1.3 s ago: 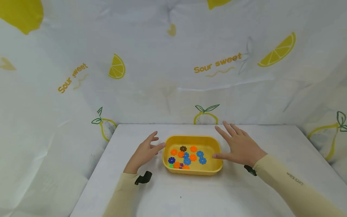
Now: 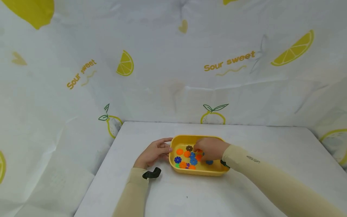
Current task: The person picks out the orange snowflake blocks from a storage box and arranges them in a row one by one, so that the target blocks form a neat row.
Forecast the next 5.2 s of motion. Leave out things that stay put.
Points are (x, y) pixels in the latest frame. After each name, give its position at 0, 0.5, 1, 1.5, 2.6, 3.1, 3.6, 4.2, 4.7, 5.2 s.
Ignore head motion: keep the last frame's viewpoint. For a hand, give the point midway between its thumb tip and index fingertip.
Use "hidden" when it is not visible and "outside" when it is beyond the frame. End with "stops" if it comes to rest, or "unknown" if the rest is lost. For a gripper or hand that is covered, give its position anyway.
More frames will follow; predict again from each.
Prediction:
orange snowflake block: (199, 157) (198, 157) (198, 156) (198, 155) (227, 141) (241, 149) (241, 153) stops
right hand: (202, 159) (202, 161) (202, 160) (202, 158) (231, 143) (244, 150) (244, 155) (245, 157) stops

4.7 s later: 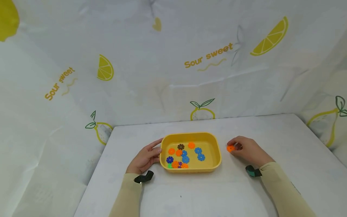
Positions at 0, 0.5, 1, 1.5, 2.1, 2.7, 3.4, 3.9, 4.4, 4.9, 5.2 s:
orange snowflake block: (191, 145) (191, 145) (191, 145) (191, 145) (190, 146) (189, 146) (189, 146) (195, 141) (202, 140) (217, 137) (226, 138)
right hand: (234, 150) (234, 151) (225, 141) (195, 142) (192, 147) (192, 148) (191, 148) (195, 145) (204, 142) (220, 138) (229, 140)

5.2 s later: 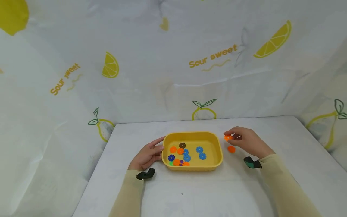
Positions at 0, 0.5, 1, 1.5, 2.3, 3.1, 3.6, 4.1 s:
orange snowflake block: (228, 137) (238, 145) (240, 147) stops
right hand: (230, 139) (241, 146) (242, 149) (242, 150) (242, 150) (223, 137) (189, 144) (176, 158)

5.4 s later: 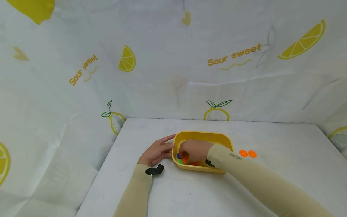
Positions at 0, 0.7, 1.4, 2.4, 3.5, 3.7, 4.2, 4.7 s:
orange snowflake block: (185, 160) (192, 147) (221, 140) (263, 149) (263, 153) stops
right hand: (187, 162) (194, 150) (226, 142) (267, 151) stops

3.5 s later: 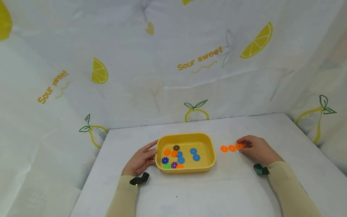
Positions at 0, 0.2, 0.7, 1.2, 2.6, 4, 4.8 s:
orange snowflake block: (180, 166) (180, 166) (180, 166) (180, 166) (180, 166) (175, 159) (193, 145)
right hand: (242, 147) (242, 148) (243, 147) (243, 146) (181, 163) (177, 161) (196, 147)

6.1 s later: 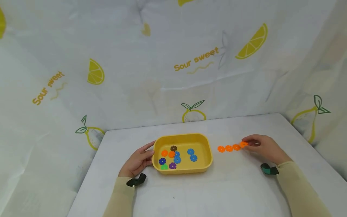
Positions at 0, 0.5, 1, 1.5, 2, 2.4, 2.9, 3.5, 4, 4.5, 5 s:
orange snowflake block: (172, 154) (172, 154) (172, 154) (172, 154) (172, 154) (172, 154) (172, 154) (170, 153) (172, 147) (192, 139) (233, 137)
right hand: (247, 145) (248, 147) (249, 144) (201, 136) (178, 151) (176, 153) (174, 155) (172, 156) (176, 149) (196, 140) (236, 139)

